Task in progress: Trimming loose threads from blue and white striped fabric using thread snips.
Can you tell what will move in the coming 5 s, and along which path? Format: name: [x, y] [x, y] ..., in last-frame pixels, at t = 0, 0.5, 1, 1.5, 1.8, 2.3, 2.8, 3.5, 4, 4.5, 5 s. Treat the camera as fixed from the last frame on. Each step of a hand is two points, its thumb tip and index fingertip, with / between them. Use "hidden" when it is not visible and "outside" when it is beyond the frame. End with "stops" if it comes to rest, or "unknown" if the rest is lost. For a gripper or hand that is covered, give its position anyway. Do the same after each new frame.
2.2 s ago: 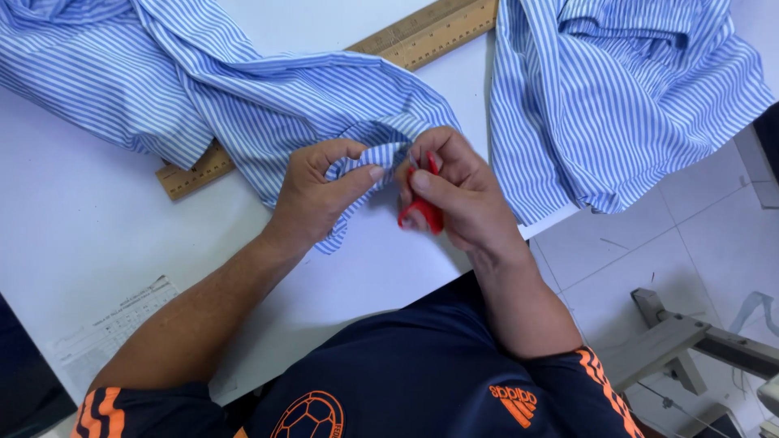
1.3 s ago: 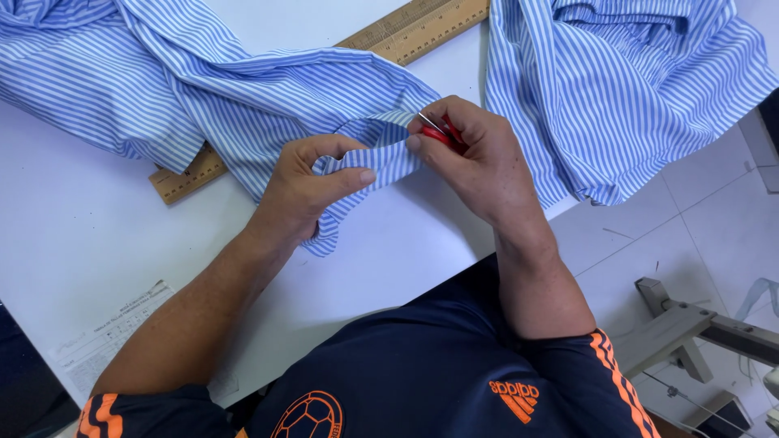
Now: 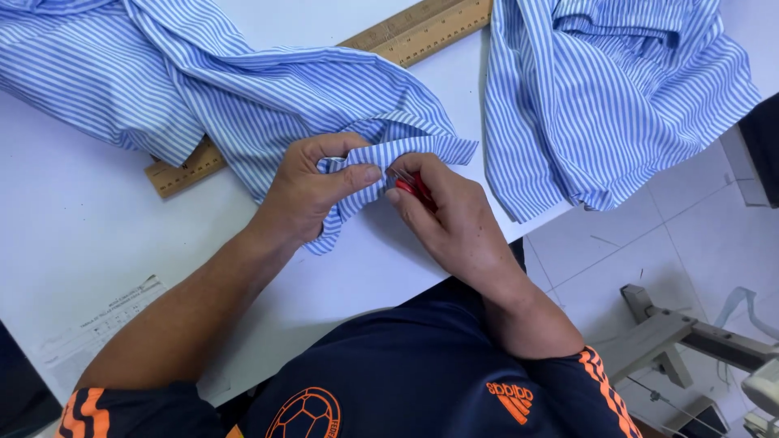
red thread snips: [414, 186] [413, 182] [413, 184] [403, 178] [412, 191] [452, 185] [432, 184] [439, 152] [443, 149] [447, 145] [452, 142]
left hand: [387, 169]/[382, 165] [386, 172]/[382, 172] [382, 176]/[384, 171] [382, 175]/[380, 163] [388, 175]/[380, 164] [393, 178]/[386, 169] [370, 143]/[374, 186] [350, 130]/[342, 185] [363, 139]/[369, 170] [362, 130]/[366, 145] [363, 156]/[352, 161]
right hand: [392, 192]/[391, 170] [393, 192]/[396, 170] [391, 191]/[397, 172] [394, 182]/[392, 165] [420, 174]/[399, 163] [417, 178]/[421, 165] [399, 164]/[391, 161] [404, 140]/[402, 140] unknown

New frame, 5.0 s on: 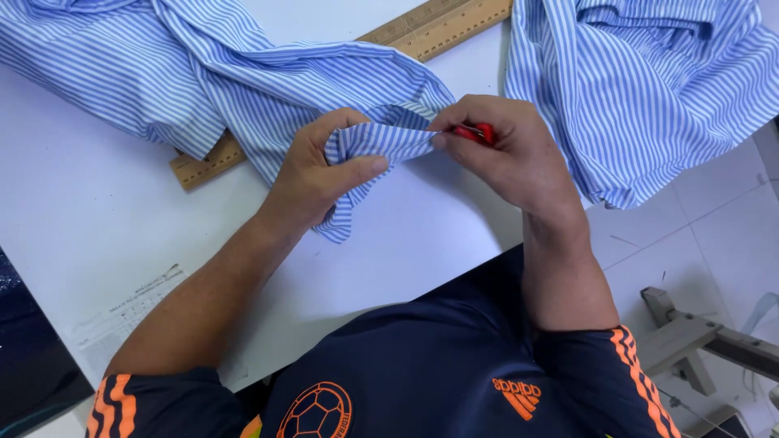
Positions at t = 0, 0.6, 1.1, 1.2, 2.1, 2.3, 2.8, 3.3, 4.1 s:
red thread snips: [475, 134] [460, 203] [449, 175] [422, 169] [422, 177] [434, 162] [403, 176] [413, 167] [419, 163]
left hand: [385, 146]/[374, 151] [367, 143]/[349, 158] [354, 139]/[343, 172] [358, 144]/[346, 168] [372, 134]/[353, 166] [369, 132]/[351, 168] [367, 133]/[345, 165] [365, 132]/[339, 160] [358, 133]/[336, 162]
right hand: [437, 143]/[430, 136] [438, 168]/[438, 174] [413, 156]/[403, 147] [395, 159]/[383, 146] [385, 158]/[374, 153] [397, 147]/[389, 149] [389, 145]/[386, 148] [393, 140]/[395, 137] [400, 138]/[394, 138]

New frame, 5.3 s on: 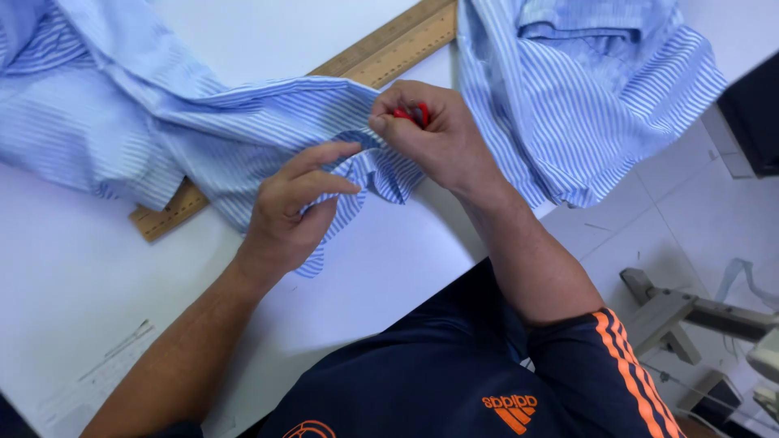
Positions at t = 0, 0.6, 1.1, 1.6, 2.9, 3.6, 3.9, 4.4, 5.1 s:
red thread snips: [411, 114] [373, 141] [371, 164] [367, 168] hidden hidden hidden [416, 177] [430, 151]
blue and white striped garment: [219, 131] [211, 132] [194, 124] [202, 123] [216, 125] [195, 115] [181, 123] [198, 123] [178, 149]
left hand: [327, 194]/[356, 186] [341, 180]/[349, 170] [319, 164]/[331, 168] [323, 167]/[336, 161] [334, 157]/[342, 161] [342, 153]/[353, 154] [304, 130]/[319, 135] [316, 181]/[317, 157] [299, 181]/[315, 188]
right hand: [374, 117]/[379, 130] [346, 157]/[340, 167] [356, 181]/[336, 158] [353, 180]/[329, 170] unknown

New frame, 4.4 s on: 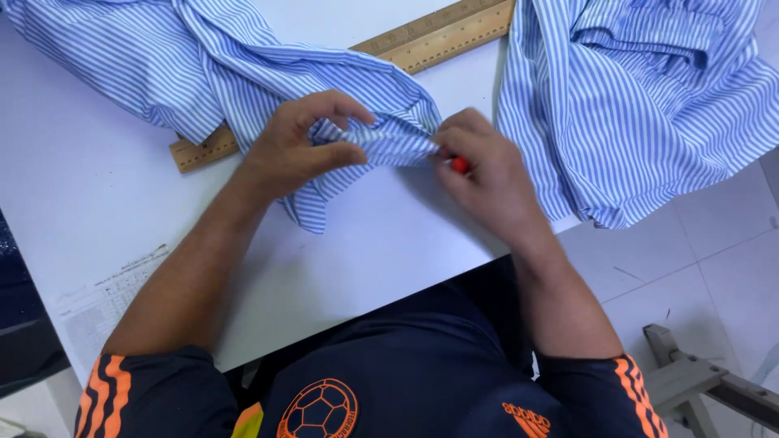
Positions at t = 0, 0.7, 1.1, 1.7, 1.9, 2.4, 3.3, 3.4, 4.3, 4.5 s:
red thread snips: [459, 163] [478, 135] [475, 125] [417, 188] [418, 183] [412, 187] [412, 186] stops
blue and white striped garment: [268, 75] [246, 97] [253, 95] [258, 101] [260, 99] [267, 92] stops
left hand: [362, 148]/[368, 127] [347, 146]/[361, 155] [370, 156]/[364, 168] [373, 152]/[367, 178] [375, 153]/[362, 184] [376, 160]/[375, 182] [375, 160]/[374, 183] [375, 160]/[374, 183] [374, 165]/[384, 177] [374, 164]/[384, 176]
right hand: [437, 163]/[427, 149] [447, 137]/[438, 142] [436, 125]/[437, 133] [404, 192]/[410, 177] [402, 187]/[400, 186] [400, 192]/[394, 184] [400, 190]/[394, 181] [399, 190]/[393, 180] [399, 186]/[393, 177] [397, 184]/[391, 172]

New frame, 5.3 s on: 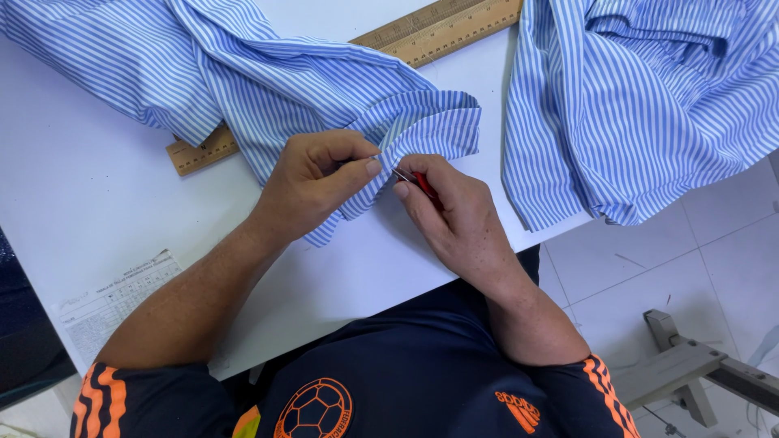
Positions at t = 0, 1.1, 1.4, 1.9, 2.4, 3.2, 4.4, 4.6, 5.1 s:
red thread snips: [422, 185] [418, 214] [429, 152] [409, 159] [412, 157] [408, 154] [408, 161] stops
blue and white striped garment: [268, 80] [241, 92] [230, 49] [235, 60] [244, 61] stops
left hand: [376, 164]/[389, 175] [381, 187]/[386, 193] [366, 130]/[376, 137] [361, 116]/[375, 127] [366, 124]/[373, 123] [361, 128]/[375, 132] [367, 132]/[379, 137] [377, 144]/[385, 142] [374, 148]/[382, 148]
right hand: [402, 183]/[396, 171] [402, 188]/[408, 179] [410, 144]/[407, 128] [394, 160]/[390, 141] [395, 154]/[387, 130] [390, 155]/[387, 133] [393, 156]/[393, 124] [396, 151]/[398, 122] [398, 157]/[400, 130]

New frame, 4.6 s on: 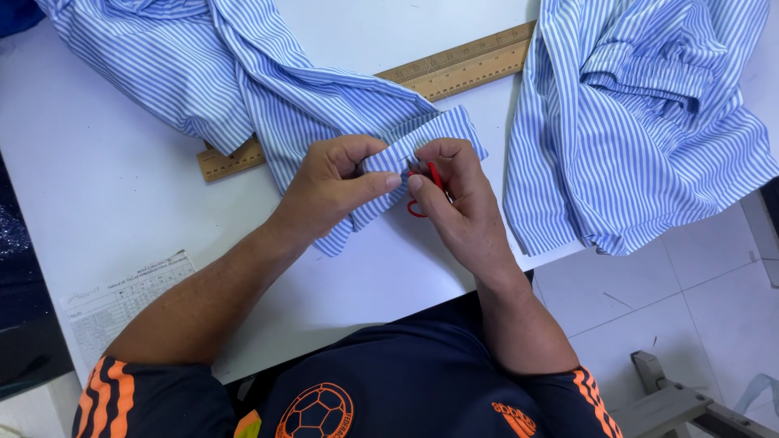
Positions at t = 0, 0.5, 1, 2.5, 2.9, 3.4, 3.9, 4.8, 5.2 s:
red thread snips: [428, 185] [425, 189] [426, 206] [431, 192] [431, 191] [430, 190] [430, 192] [452, 186] [447, 193]
left hand: [397, 171]/[404, 170] [393, 175]/[400, 176] [396, 177]/[404, 177] [392, 182]/[406, 173] [393, 181]/[404, 173] [393, 180]/[405, 173] [395, 181]/[400, 188] [398, 176]/[406, 167] [401, 179]/[411, 170]
right hand: [413, 179]/[416, 154] [413, 185]/[416, 161] [415, 189]/[420, 161] [415, 190]/[414, 175] [415, 188]/[414, 174] [417, 189]/[414, 175] [409, 192]/[412, 169] [443, 174]/[448, 160] [413, 184]/[420, 169]

